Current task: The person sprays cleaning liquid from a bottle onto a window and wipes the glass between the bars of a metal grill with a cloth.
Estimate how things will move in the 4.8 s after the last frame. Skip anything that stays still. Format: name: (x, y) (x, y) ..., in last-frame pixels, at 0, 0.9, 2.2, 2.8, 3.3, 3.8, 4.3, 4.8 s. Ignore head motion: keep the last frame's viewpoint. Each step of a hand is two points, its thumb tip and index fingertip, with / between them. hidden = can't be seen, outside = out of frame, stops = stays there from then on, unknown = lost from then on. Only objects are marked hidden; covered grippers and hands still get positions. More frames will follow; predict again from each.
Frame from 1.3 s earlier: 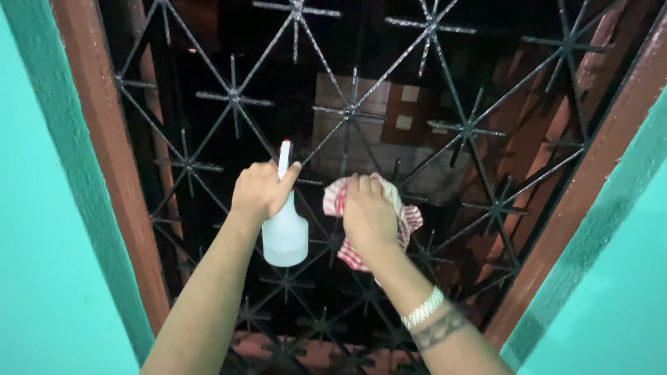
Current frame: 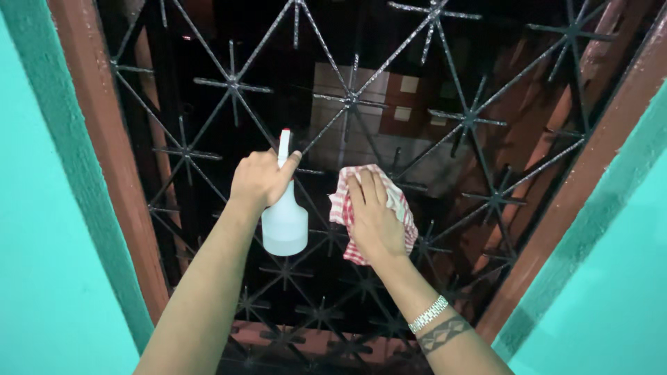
red and white checked cloth: (372, 213) (369, 215) (413, 220) (420, 227) (419, 230) (422, 230) (414, 228) (428, 231)
right hand: (357, 208)/(353, 177) (352, 201)/(351, 178) (400, 207)/(416, 175) (411, 205)/(413, 177) (409, 203)/(412, 180) (415, 215)/(418, 176) (410, 213)/(412, 177) (439, 197)/(435, 187)

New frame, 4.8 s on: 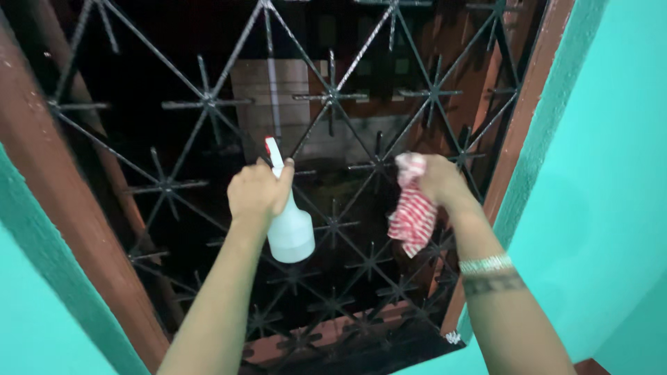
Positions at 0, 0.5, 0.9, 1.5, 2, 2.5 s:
red and white checked cloth: (414, 204) (408, 140) (374, 166) (385, 166) (340, 140) (345, 98)
right hand: (417, 172)/(411, 163) (403, 141)/(421, 104) (360, 175)/(363, 137) (381, 163)/(394, 130) (331, 157)/(313, 115) (336, 102)/(349, 52)

